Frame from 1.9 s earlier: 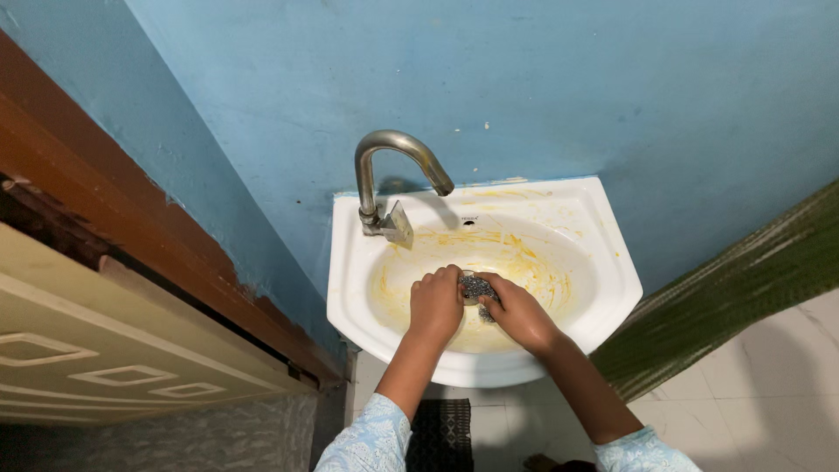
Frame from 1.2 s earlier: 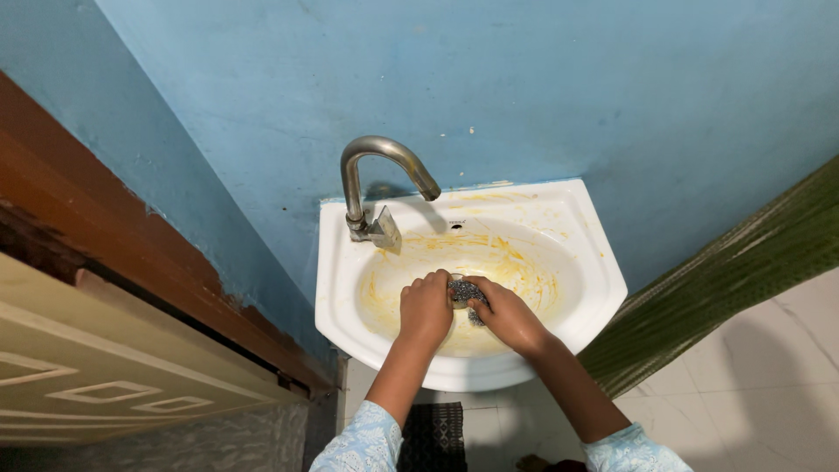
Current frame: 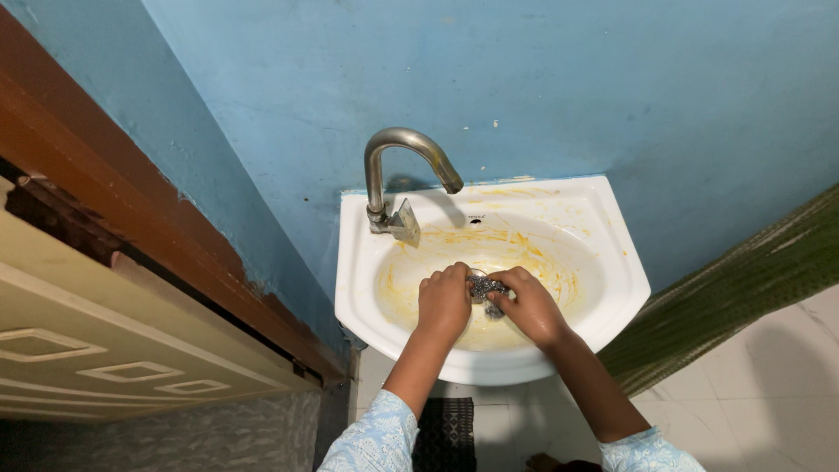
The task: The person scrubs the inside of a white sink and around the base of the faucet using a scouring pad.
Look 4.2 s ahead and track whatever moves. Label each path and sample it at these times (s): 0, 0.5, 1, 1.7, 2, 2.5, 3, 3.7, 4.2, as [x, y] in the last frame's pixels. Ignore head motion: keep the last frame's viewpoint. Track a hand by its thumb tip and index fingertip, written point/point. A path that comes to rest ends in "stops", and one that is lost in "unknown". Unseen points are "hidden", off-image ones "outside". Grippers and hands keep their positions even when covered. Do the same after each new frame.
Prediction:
steel wool scouring pad: [488, 287] [489, 288] [495, 282] [492, 281] [483, 286] [448, 234] [517, 202] [555, 213] [581, 210]
left hand: [468, 285]/[467, 278] [467, 280]/[467, 270] [472, 282]/[470, 280] [478, 280]/[470, 258] [464, 282]/[453, 254] [447, 272]/[441, 259] [445, 270]/[441, 265] [443, 269]/[440, 264] [571, 237]/[578, 203]
right hand: [492, 296]/[490, 281] [494, 292]/[500, 278] [504, 288]/[504, 273] [495, 282]/[497, 268] [489, 296]/[488, 278] [465, 251]/[451, 246] [527, 214]/[516, 205] [556, 222]/[544, 206] [578, 220]/[583, 191]

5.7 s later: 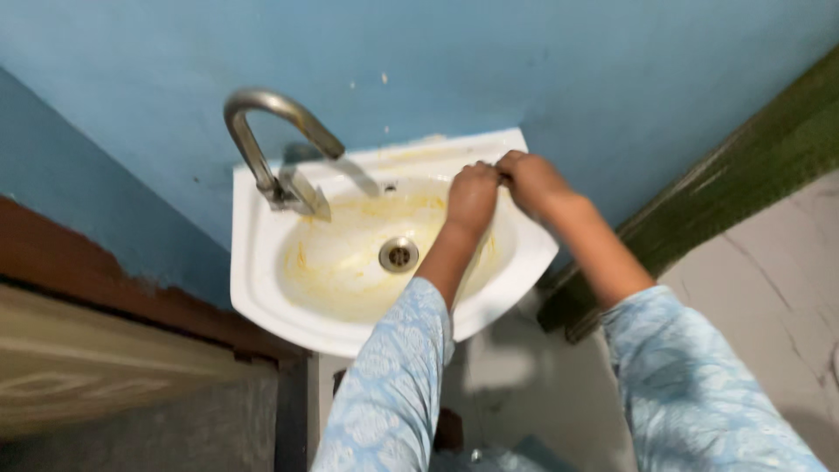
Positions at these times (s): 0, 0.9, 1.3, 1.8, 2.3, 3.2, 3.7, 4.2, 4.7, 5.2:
steel wool scouring pad: [502, 176] [482, 172] [521, 212] [494, 165] [503, 172] [526, 221] [484, 170] [417, 174] [381, 173] [512, 163]
left hand: [491, 179]/[491, 180] [470, 181]/[469, 183] [504, 225]/[507, 223] [481, 169]/[480, 171] [489, 182]/[489, 181] [507, 232]/[511, 229] [471, 180]/[469, 179] [407, 189]/[409, 182] [371, 185]/[372, 184] [497, 170]/[494, 166]
right hand: [500, 179]/[496, 176] [488, 175]/[484, 174] [538, 223]/[523, 217] [500, 162]/[496, 168] [506, 177]/[504, 174] [534, 229]/[527, 221] [486, 172]/[480, 169] [422, 180]/[416, 177] [387, 179]/[379, 177] [510, 169]/[503, 159]

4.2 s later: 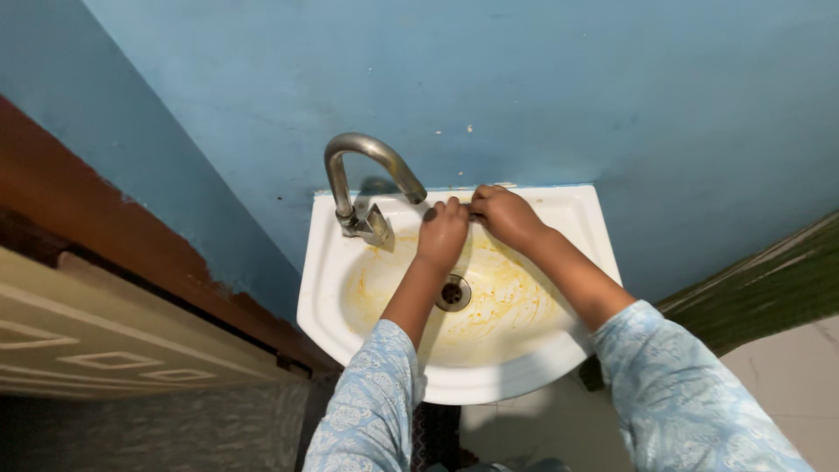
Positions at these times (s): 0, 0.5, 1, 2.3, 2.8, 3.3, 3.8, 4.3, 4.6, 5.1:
steel wool scouring pad: [471, 211] [437, 205] [565, 212] [585, 250] [580, 200] [589, 253] [563, 208] [548, 257] [537, 205] [557, 234]
left hand: [458, 223]/[461, 216] [424, 215]/[424, 213] [548, 215]/[545, 211] [564, 258]/[567, 254] [570, 199]/[566, 201] [568, 258]/[574, 255] [546, 208]/[545, 209] [532, 265]/[536, 260] [526, 213]/[526, 212] [539, 234]/[541, 229]
right hand: [476, 218]/[470, 214] [443, 213]/[435, 210] [564, 218]/[558, 208] [595, 260]/[585, 250] [594, 200]/[585, 192] [604, 267]/[595, 252] [591, 212]/[569, 206] [569, 269]/[550, 258] [549, 210]/[538, 206] [567, 246]/[559, 240]

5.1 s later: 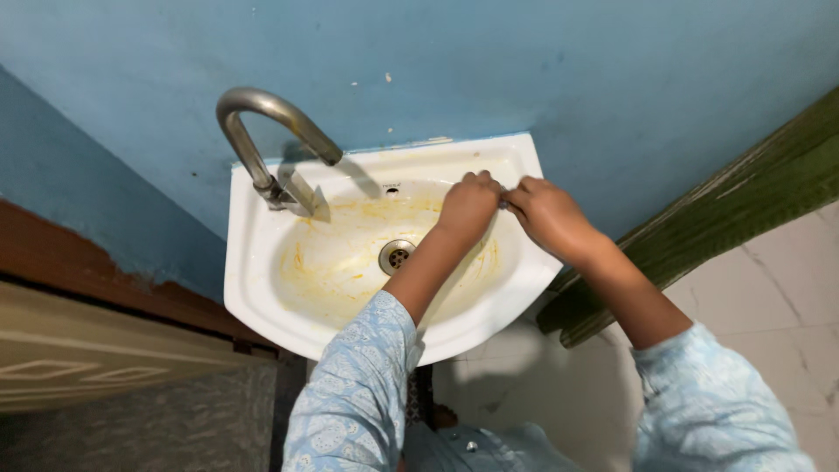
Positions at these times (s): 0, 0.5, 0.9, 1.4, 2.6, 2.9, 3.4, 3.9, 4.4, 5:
steel wool scouring pad: [505, 199] [518, 228] [485, 181] [403, 183] [478, 170] [436, 177] [428, 179] [377, 188] [487, 207] [494, 211]
left hand: [488, 201]/[490, 196] [500, 232]/[508, 229] [441, 199]/[449, 181] [321, 192]/[317, 172] [329, 182]/[313, 163] [426, 192]/[427, 165] [418, 189]/[418, 182] [368, 209]/[369, 192] [376, 202]/[378, 191] [382, 208]/[386, 196]
right hand: [513, 210]/[506, 206] [530, 240]/[521, 229] [499, 194]/[492, 180] [420, 189]/[407, 178] [493, 178]/[484, 167] [441, 185]/[435, 180] [432, 187]/[426, 182] [385, 194]/[381, 193] [507, 213]/[491, 203] [519, 221]/[499, 209]

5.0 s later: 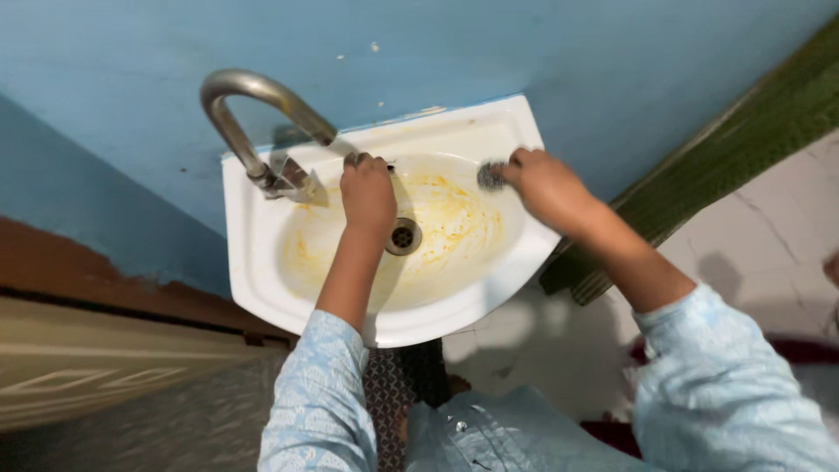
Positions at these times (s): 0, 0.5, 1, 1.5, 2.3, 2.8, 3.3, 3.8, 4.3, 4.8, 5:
steel wool scouring pad: [492, 176] [479, 178] [507, 212] [478, 246] [466, 259] [449, 160] [430, 272] [435, 265] [449, 249] [428, 268] [474, 216]
left hand: [376, 185]/[379, 172] [430, 189]/[430, 173] [429, 187]/[427, 180] [426, 188]/[419, 167] [422, 186]/[415, 167] [411, 187]/[403, 169] [408, 188]/[401, 173] [419, 208]/[414, 198] [430, 235]/[427, 223] [426, 233]/[418, 227] [429, 231]/[420, 225]
right hand: [518, 183]/[496, 174] [499, 183]/[478, 171] [522, 220]/[514, 211] [477, 255]/[480, 252] [478, 257]/[465, 256] [472, 176]/[453, 166] [444, 276]/[436, 273] [451, 262]/[442, 262] [455, 251]/[453, 250] [440, 272]/[435, 271] [480, 223]/[478, 222]

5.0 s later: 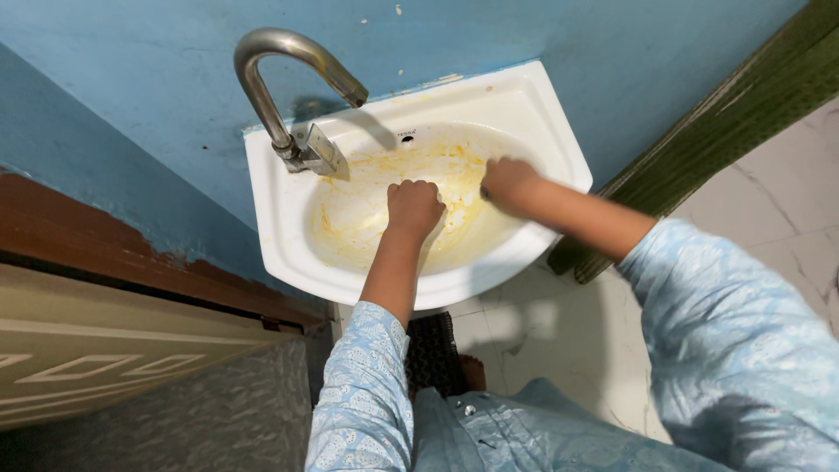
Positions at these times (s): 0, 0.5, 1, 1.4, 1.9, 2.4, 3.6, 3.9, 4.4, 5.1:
steel wool scouring pad: [486, 191] [481, 186] [467, 204] hidden hidden hidden [428, 253] [445, 184] [447, 236] [445, 198]
left hand: [442, 208]/[432, 203] [442, 204]/[430, 203] [423, 193]/[413, 200] [413, 198]/[406, 201] [387, 203]/[391, 197] [388, 207]/[391, 199] [395, 198]/[396, 197] [408, 204]/[406, 202] [421, 181]/[417, 196] [387, 165]/[394, 175]
right hand: [493, 198]/[490, 197] [487, 195]/[483, 195] [471, 212]/[467, 212] [463, 175]/[457, 168] [469, 209]/[474, 209] [478, 198]/[479, 197] [445, 257]/[427, 254] [459, 188]/[450, 183] [454, 237]/[440, 238] [461, 198]/[457, 197]

